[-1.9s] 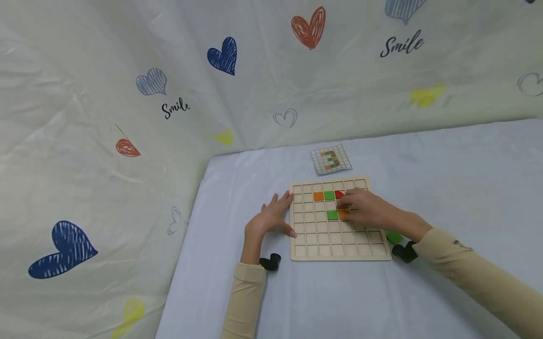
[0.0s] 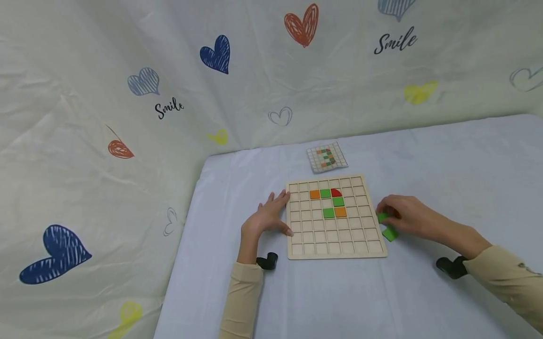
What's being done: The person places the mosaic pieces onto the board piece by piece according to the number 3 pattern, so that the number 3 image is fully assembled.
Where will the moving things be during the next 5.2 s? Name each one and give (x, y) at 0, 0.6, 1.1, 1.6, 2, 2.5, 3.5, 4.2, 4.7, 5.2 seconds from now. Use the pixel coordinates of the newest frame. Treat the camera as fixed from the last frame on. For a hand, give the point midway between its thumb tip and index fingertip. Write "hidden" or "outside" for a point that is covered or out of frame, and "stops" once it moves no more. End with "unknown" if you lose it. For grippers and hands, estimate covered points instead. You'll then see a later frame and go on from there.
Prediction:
green square tile: (383, 218) (384, 212) (376, 212) (365, 215) (354, 219) (343, 222) stops
right hand: (388, 220) (392, 213) (385, 213) (375, 217) (362, 222) (351, 225) (354, 224) (379, 224) (393, 228) (403, 219)

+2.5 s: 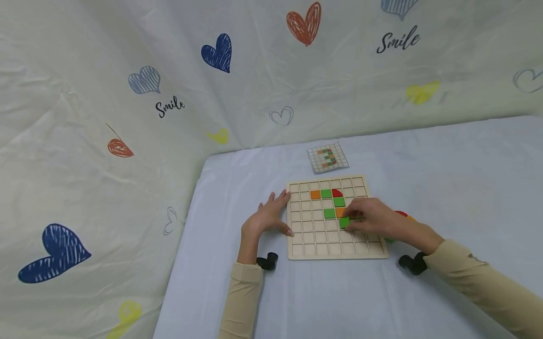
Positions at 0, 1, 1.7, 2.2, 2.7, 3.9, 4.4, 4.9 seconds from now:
red quarter-circle tile: (401, 215) (401, 215) hidden hidden (400, 214) (395, 212) (387, 215) (370, 220)
right hand: (352, 226) (355, 225) (380, 225) (394, 229) (404, 220) (399, 216) (394, 217) (378, 224)

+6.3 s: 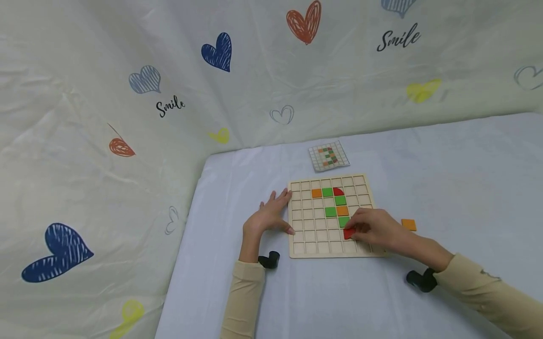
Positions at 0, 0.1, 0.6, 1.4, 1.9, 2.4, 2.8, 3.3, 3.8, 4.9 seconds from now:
green square tile: (393, 232) (393, 232) (393, 232) (393, 232) (392, 232) (391, 231) (389, 227) (383, 223) (368, 228) (335, 233)
right hand: (356, 236) (356, 236) (357, 236) (385, 231) (397, 234) (396, 235) (394, 229) (394, 226) (379, 230) (345, 236)

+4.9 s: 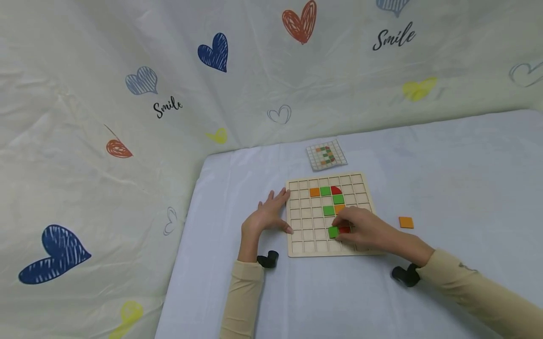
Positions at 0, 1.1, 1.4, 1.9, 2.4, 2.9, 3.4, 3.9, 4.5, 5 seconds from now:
orange square tile: (406, 222) (406, 222) (406, 222) (406, 222) (406, 222) (405, 221) (404, 221) (397, 218) (379, 214) (357, 222)
right hand: (343, 234) (351, 232) (366, 228) (385, 224) (399, 220) (410, 223) (409, 224) (402, 219) (390, 216) (368, 224)

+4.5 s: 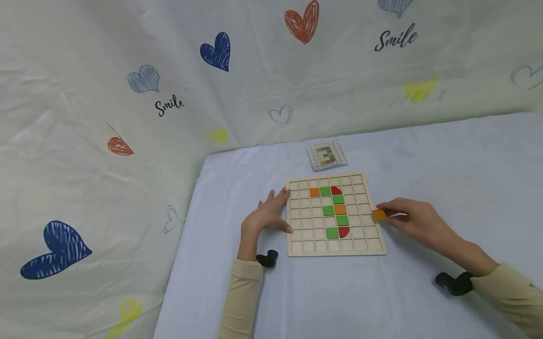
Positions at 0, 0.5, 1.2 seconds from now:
orange square tile: (379, 215) (357, 222) (333, 227)
right hand: (390, 217) (367, 224) (343, 230)

